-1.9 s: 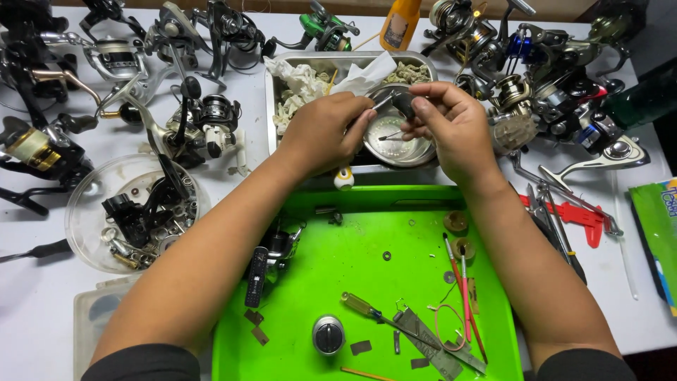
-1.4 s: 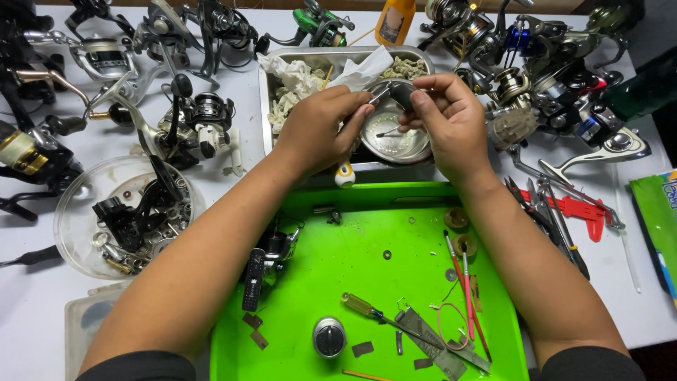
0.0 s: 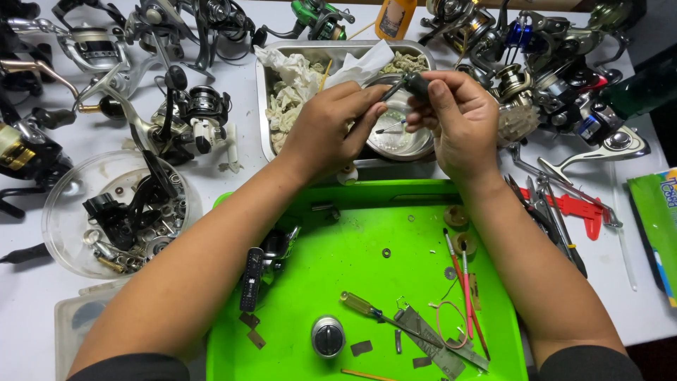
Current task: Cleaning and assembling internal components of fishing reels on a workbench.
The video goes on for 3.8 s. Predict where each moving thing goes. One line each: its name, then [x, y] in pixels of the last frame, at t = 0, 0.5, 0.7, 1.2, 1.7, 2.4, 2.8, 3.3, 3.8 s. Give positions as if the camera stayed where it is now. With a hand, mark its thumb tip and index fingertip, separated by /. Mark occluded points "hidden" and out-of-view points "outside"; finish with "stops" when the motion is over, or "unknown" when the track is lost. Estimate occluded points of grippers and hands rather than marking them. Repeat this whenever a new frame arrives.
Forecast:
right hand: [433, 88]/[427, 79] [426, 89]/[421, 74] [408, 95]/[414, 72] [412, 92]/[409, 79] [407, 97]/[413, 78] [404, 99]/[416, 75] [415, 94]/[411, 79] [407, 102]/[423, 83] [408, 99]/[417, 78]

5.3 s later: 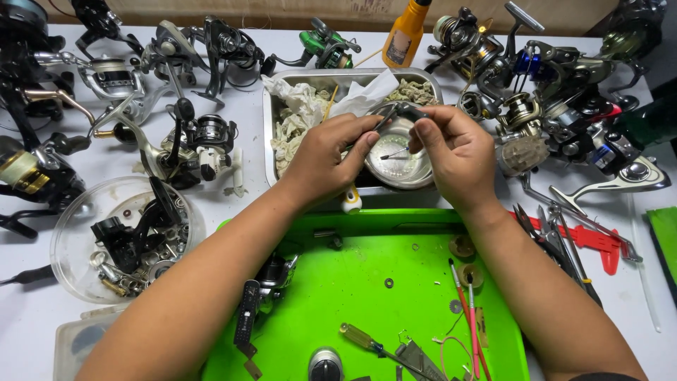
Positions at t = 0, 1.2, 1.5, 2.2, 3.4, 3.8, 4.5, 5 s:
metal reel handle with black knob: [387, 116] [387, 122] [388, 121] [389, 119] [391, 106] [279, 32] [252, 32] [234, 32]
stained crumpled tissue: hidden hidden hidden hidden hidden [338, 134] [316, 158] [323, 114]
left hand: [375, 133]/[390, 116] [378, 136]/[391, 119] [378, 135]/[391, 120] [376, 134]/[391, 118] [373, 120]/[382, 103] [269, 40]/[264, 25] unknown
right hand: [419, 122]/[418, 116] [422, 120]/[418, 119] [422, 121]/[421, 114] [428, 115]/[415, 112] [419, 120]/[430, 90] [334, 108]/[336, 93] [315, 162]/[329, 165] [338, 102]/[342, 108]

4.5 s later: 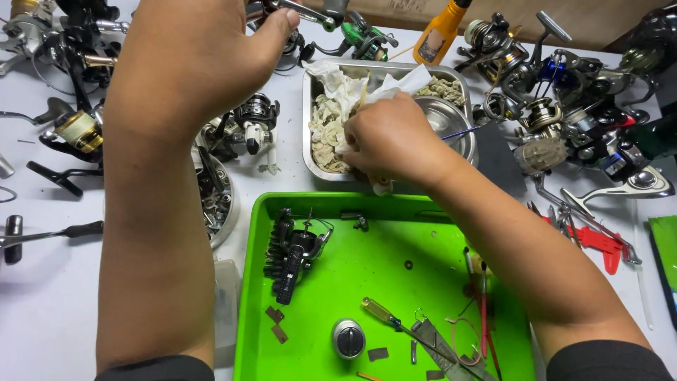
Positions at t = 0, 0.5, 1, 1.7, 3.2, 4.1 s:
metal reel handle with black knob: [328, 18] [311, 16] [376, 61] [432, 43] [417, 70] [464, 78]
stained crumpled tissue: [352, 143] [371, 100] [399, 79] [421, 76] [410, 79] [429, 92]
right hand: [352, 146]/[364, 150] [386, 90]/[389, 96] [401, 87]/[399, 47] [436, 66]/[432, 45] [416, 90]/[449, 38] [457, 79]/[452, 78]

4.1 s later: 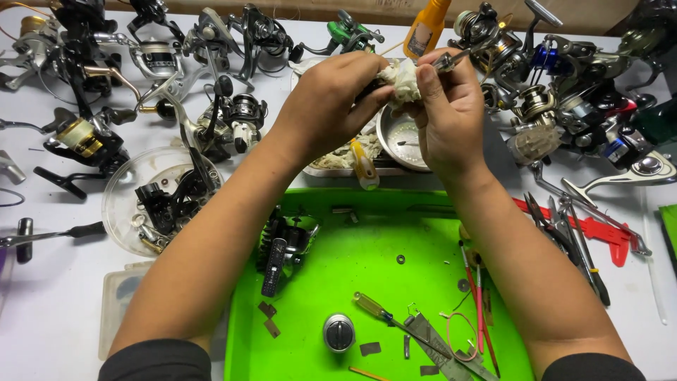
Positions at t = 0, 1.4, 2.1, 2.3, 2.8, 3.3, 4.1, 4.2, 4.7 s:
metal reel handle with black knob: [436, 66] [438, 76] [454, 83] [449, 88] [446, 80] [440, 84] [442, 88] [448, 86] [409, 86]
stained crumpled tissue: [402, 83] [400, 79] [398, 101] [394, 94] [384, 99] [400, 75] [402, 101] [408, 90] [384, 53]
left hand: [392, 91]/[379, 83] [398, 83]/[403, 55] [400, 96]/[396, 112] [398, 85]/[391, 111] [384, 100]/[380, 98] [390, 74]/[409, 76] [401, 92]/[381, 115] [399, 84]/[403, 95] [382, 68]/[390, 51]
right hand: [428, 67]/[425, 67] [422, 74]/[436, 76] [432, 63]/[440, 60] [427, 68]/[432, 66] [457, 54]/[460, 54] [438, 63]/[440, 63] [428, 68]/[432, 70] [434, 68]/[435, 68] [417, 79]/[415, 75]

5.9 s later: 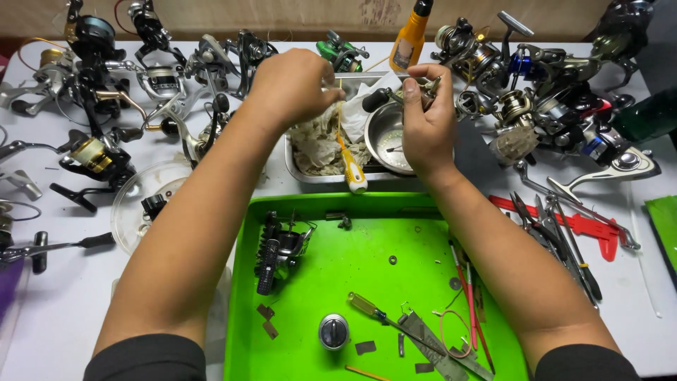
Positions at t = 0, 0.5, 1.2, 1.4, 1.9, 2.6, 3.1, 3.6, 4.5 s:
metal reel handle with black knob: [400, 96] [392, 100] [387, 102] [384, 111] [395, 104] [393, 105] [384, 108] [380, 100] [365, 105]
white tissue: [330, 103] [345, 55] [359, 92] [362, 101] [362, 145] [358, 145] [341, 126] [354, 130] [337, 111]
left hand: [342, 98]/[321, 93] [318, 57]/[314, 54] [349, 106]/[348, 102] [352, 104]/[353, 106] [365, 117]/[366, 121] [368, 119]/[367, 123] [344, 103]/[347, 120] [349, 99]/[359, 94] [337, 94]/[340, 78]
right hand: [410, 82]/[409, 76] [402, 84]/[401, 79] [404, 83]/[398, 78] [401, 86]/[396, 80] [384, 96]/[385, 92] [384, 97]/[386, 90] [370, 107]/[377, 102] [383, 94]/[388, 89] [366, 108]/[365, 100]

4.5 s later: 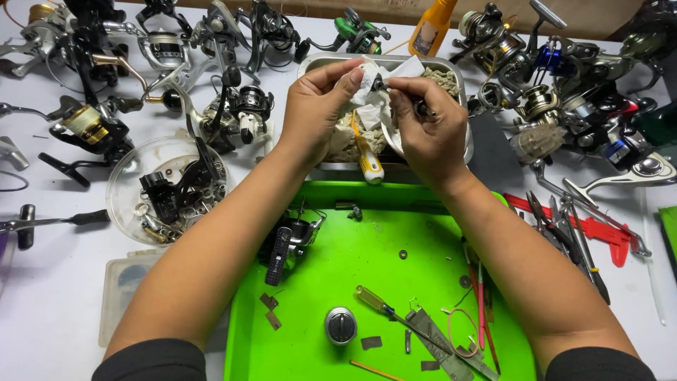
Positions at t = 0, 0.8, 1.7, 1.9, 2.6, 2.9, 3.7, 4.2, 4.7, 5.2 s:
metal reel handle with black knob: [391, 90] [389, 98] [397, 96] [396, 91] [412, 89] [397, 87] [395, 85] [416, 72] [416, 76] [390, 90]
white tissue: [366, 93] [367, 82] [376, 85] [356, 73] [379, 88] [371, 110] [371, 94] [360, 83] [354, 88] [354, 88]
left hand: [361, 76]/[364, 59] [348, 67]/[365, 68] [365, 79]/[378, 62] [339, 61]/[349, 35] [385, 97]/[389, 87] [370, 78]/[373, 90] [381, 86]/[377, 93] [344, 79]/[345, 38] [349, 93]/[338, 99] [379, 96]/[384, 82]
right hand: [394, 93]/[393, 84] [397, 96]/[399, 91] [398, 93]/[403, 86] [410, 83]/[417, 78] [410, 81]/[417, 77] [407, 83]/[413, 78] [410, 83]/[413, 77] [428, 72]/[431, 71] [428, 70]/[431, 69] [404, 82]/[405, 72]

